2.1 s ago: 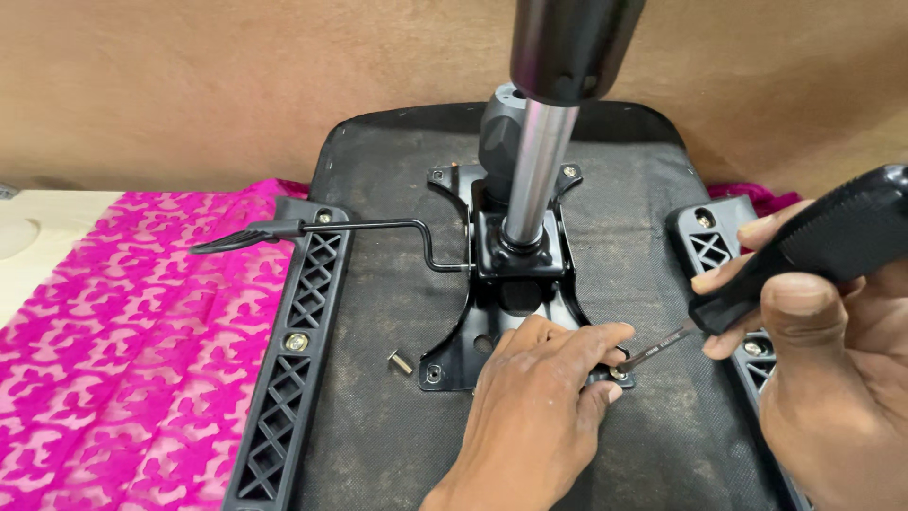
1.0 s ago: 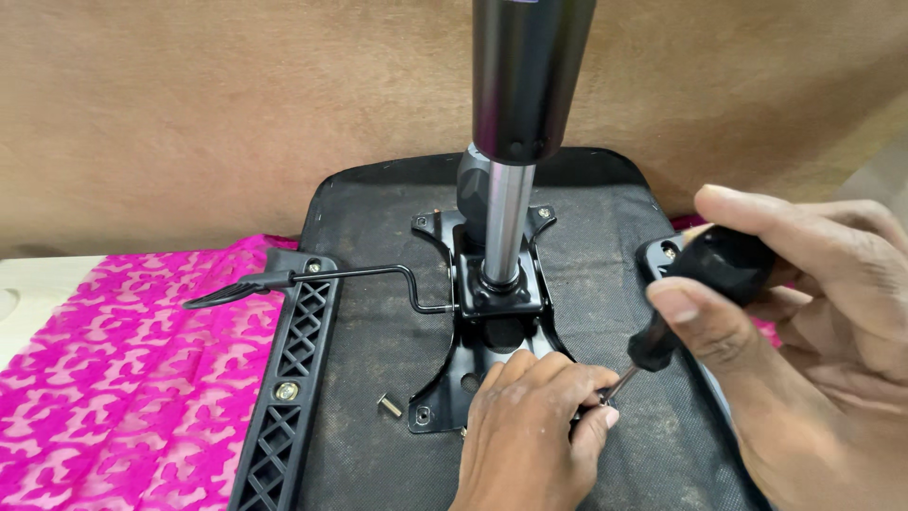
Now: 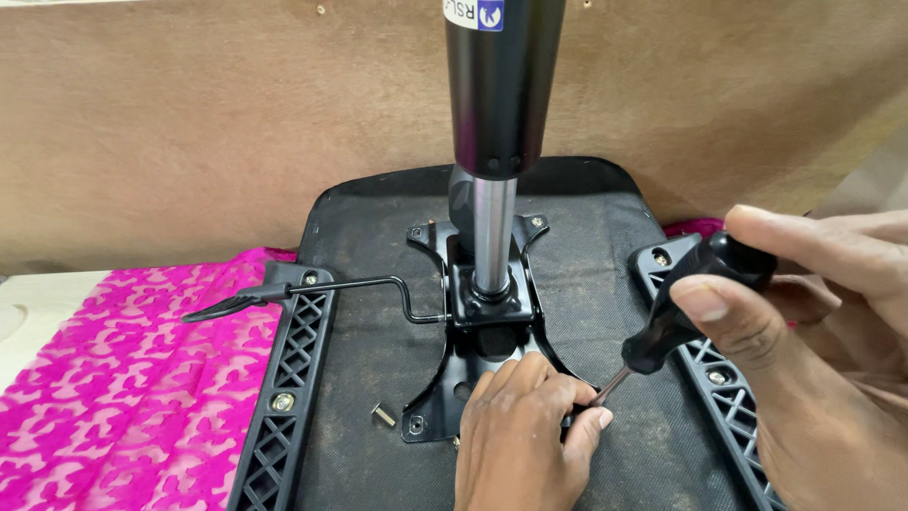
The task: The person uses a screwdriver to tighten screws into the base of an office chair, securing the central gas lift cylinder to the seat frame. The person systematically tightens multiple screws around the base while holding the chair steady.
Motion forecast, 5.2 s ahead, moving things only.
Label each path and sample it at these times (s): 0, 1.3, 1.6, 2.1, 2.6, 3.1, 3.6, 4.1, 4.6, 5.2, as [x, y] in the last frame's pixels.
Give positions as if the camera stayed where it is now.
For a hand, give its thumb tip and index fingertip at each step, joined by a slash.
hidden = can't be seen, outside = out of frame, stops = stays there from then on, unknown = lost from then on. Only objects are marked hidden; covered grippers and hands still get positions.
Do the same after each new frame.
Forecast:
black-handled screwdriver: [667, 325] [721, 314] [725, 323] [723, 321] [739, 323] [732, 324] [711, 319] [707, 317] [685, 324] [701, 323]
left hand: [605, 419]/[586, 402] [603, 414]/[598, 400] [601, 416]/[595, 399] [605, 420]/[592, 401] [604, 411]/[597, 401] [600, 404]/[596, 405] [598, 409]/[596, 403] [600, 413]/[596, 402] [616, 442]/[586, 397] [623, 447]/[592, 397]
right hand: [694, 289]/[744, 230] [734, 298]/[809, 188] [749, 311]/[822, 197] [752, 289]/[811, 231] [785, 280]/[784, 264] [779, 293]/[813, 241] [769, 287]/[805, 208] [756, 284]/[793, 202] [732, 300]/[755, 208] [724, 268]/[775, 192]

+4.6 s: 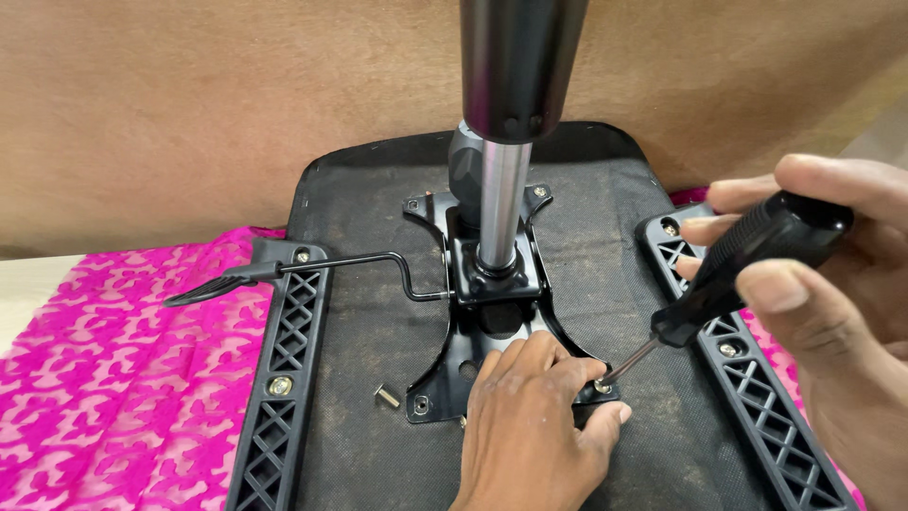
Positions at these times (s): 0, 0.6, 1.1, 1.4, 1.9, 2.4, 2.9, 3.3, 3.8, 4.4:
black-handled screwdriver: [704, 298] [718, 297] [720, 286] [712, 289] [718, 292] [714, 291] [708, 291] [730, 278] [744, 287] [759, 288]
silver screw: [603, 385] [605, 389] [604, 388] [602, 388] [606, 390] [607, 387] [628, 391] [660, 390] [675, 388] [681, 389]
left hand: [621, 418]/[590, 373] [629, 423]/[596, 374] [625, 417]/[594, 377] [620, 407]/[600, 376] [617, 409]/[600, 380] [566, 380]/[567, 345] [572, 382]/[568, 345] [577, 380]/[568, 341] [581, 372]/[563, 336] [576, 372]/[566, 336]
right hand: [757, 273]/[783, 173] [746, 238]/[801, 156] [766, 231]/[814, 163] [774, 249]/[808, 172] [773, 250]/[804, 168] [770, 255]/[796, 175] [760, 247]/[785, 168] [762, 222]/[805, 137] [760, 238]/[809, 156] [799, 242]/[846, 157]

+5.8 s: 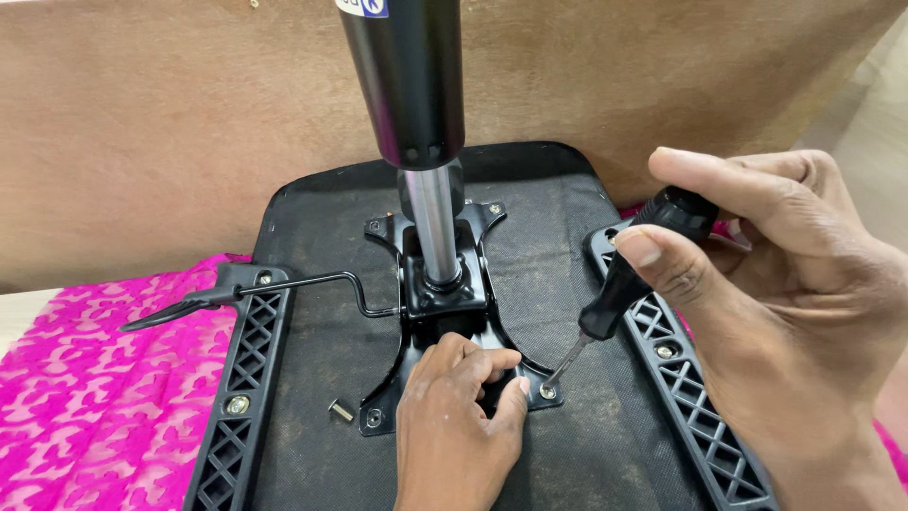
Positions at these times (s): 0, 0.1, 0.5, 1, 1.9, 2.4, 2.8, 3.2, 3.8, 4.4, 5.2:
black-handled screwdriver: [621, 288] [614, 290] [609, 293] [611, 289] [607, 287] [606, 282] [616, 285] [612, 281] [602, 284] [605, 291] [614, 288]
silver screw: [548, 390] [547, 391] [544, 390] [543, 391] [540, 392] [538, 392] [537, 392] [533, 389] stops
right hand: [627, 241]/[670, 158] [641, 236]/[674, 160] [611, 249]/[655, 170] [626, 233]/[655, 173] [607, 239]/[640, 169] [604, 233]/[642, 167] [624, 224]/[650, 174] [652, 220]/[652, 170] [618, 225]/[636, 185] [643, 233]/[656, 196] [670, 237]/[682, 188]

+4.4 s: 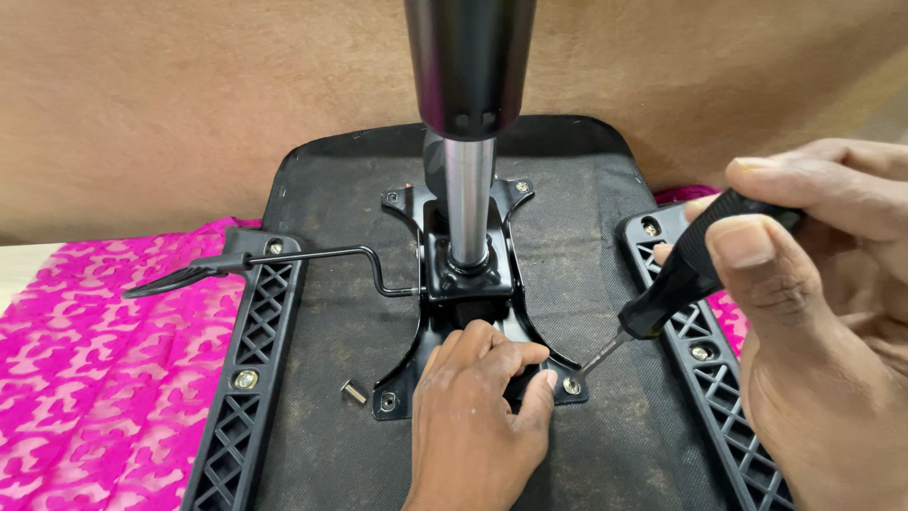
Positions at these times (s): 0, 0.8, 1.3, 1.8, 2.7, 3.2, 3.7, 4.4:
black-handled screwdriver: [671, 290] [671, 285] [676, 287] [668, 284] [668, 296] [675, 294] [679, 294] [685, 305]
right hand: [728, 226]/[745, 184] [750, 232]/[761, 177] [740, 235]/[763, 175] [715, 239]/[751, 156] [721, 256]/[745, 177] [757, 254]/[782, 173] [767, 260]/[789, 173] [737, 266]/[783, 195]

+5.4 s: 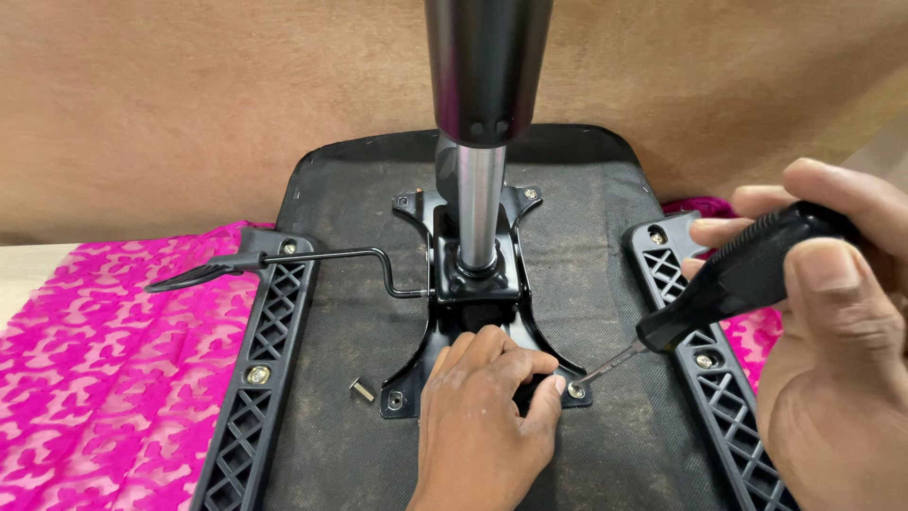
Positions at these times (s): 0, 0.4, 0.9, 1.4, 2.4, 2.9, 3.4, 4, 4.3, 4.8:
right hand: [809, 245]/[793, 174] [817, 218]/[804, 169] [792, 240]/[799, 182] [731, 243]/[772, 171] [728, 254]/[762, 193] [708, 260]/[753, 191] [729, 242]/[775, 179] [755, 250]/[771, 205] [765, 253]/[787, 179] [734, 260]/[774, 199]

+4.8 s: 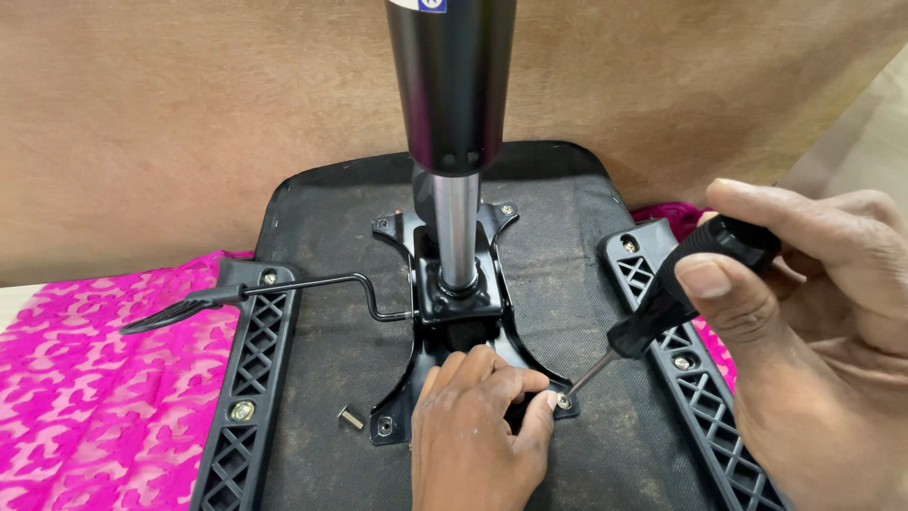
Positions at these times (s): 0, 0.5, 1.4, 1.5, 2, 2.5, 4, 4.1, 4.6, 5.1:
black-handled screwdriver: [658, 309] [659, 312] [663, 300] [663, 298] [648, 306] [634, 321] [660, 293] [664, 291] [671, 287] [672, 290]
left hand: [551, 399]/[539, 380] [552, 400]/[541, 381] [570, 414]/[560, 385] [570, 415]/[561, 386] [575, 420]/[555, 396] [570, 409]/[551, 390] [563, 391]/[527, 386] [563, 391]/[528, 391] [558, 394]/[534, 390] [550, 378]/[532, 380]
right hand: [690, 266]/[721, 207] [670, 277]/[724, 220] [737, 242]/[741, 186] [747, 239]/[742, 184] [722, 247]/[721, 197] [645, 290]/[687, 215] [667, 278]/[754, 178] [671, 270]/[759, 173] [679, 279]/[764, 179] [685, 276]/[777, 179]

